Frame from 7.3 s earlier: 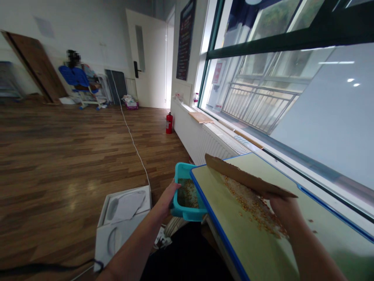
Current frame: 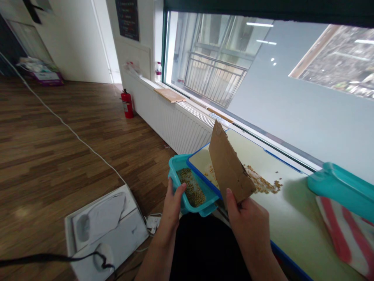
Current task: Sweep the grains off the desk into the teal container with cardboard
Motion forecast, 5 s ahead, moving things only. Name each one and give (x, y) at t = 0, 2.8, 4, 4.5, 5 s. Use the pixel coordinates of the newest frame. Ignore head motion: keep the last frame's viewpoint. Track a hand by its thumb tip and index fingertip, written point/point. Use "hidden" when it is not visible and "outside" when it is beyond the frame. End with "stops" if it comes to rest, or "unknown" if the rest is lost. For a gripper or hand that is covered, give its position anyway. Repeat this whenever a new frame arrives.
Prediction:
brown cardboard piece: (228, 165) (210, 165) (215, 166) (217, 173) (215, 181)
right hand: (230, 189)/(231, 208) (220, 190)/(217, 182) (229, 190)/(223, 182) (233, 201)/(225, 188) (235, 205)/(225, 189)

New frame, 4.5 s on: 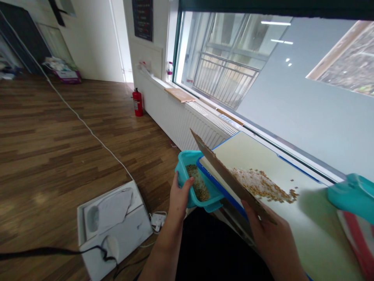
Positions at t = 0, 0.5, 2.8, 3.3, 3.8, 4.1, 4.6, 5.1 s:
brown cardboard piece: (229, 177) (227, 185) hidden (325, 168) (292, 171) (275, 174) (271, 173) (270, 170)

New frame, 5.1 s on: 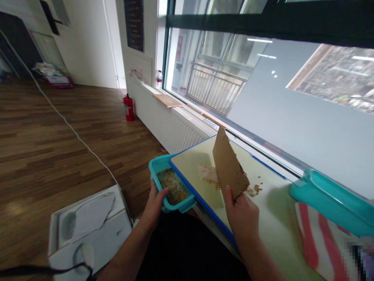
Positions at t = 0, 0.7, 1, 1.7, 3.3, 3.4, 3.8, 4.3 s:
brown cardboard piece: (228, 165) (230, 166) (228, 164) (221, 161) (211, 159) (211, 158) (207, 157) (205, 157)
left hand: (166, 186)/(158, 175) (162, 187)/(156, 175) (162, 186)/(157, 175) (158, 185)/(153, 174) unknown
right hand: (228, 187)/(229, 198) (226, 189)/(231, 203) (225, 185)/(230, 199) (218, 178)/(222, 193) (206, 176)/(208, 188) (206, 177)/(207, 188) (201, 176)/(202, 187) (197, 177)/(199, 189)

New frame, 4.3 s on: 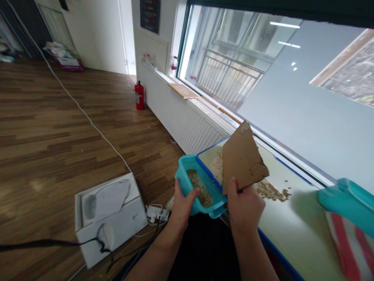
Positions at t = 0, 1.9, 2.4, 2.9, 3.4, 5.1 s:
brown cardboard piece: (243, 158) (243, 139) (227, 141) (229, 148) (228, 156) (228, 166)
right hand: (234, 179)/(233, 190) (245, 163)/(245, 173) (239, 156)/(238, 153) (243, 161)/(242, 159) (242, 169)/(237, 163) (241, 173)/(235, 167)

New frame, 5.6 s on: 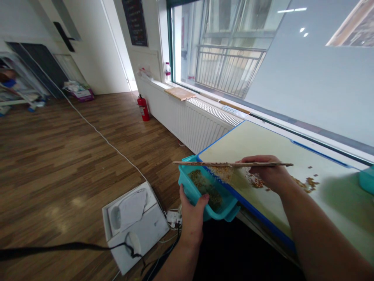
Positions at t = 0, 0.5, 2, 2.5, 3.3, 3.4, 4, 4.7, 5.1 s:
teal plastic container with grains: (207, 190) (207, 190) (215, 199) (210, 192) (211, 194) (212, 195) (206, 190) stops
brown cardboard piece: (233, 165) (235, 160) hidden (264, 156) (248, 162) (248, 162) (233, 157) (228, 177) (228, 181)
left hand: (204, 192)/(183, 183) (203, 192)/(182, 184) (215, 202)/(188, 194) (212, 199)/(186, 192) (213, 199)/(187, 191) (213, 200)/(187, 192) (208, 195)/(183, 189) stops

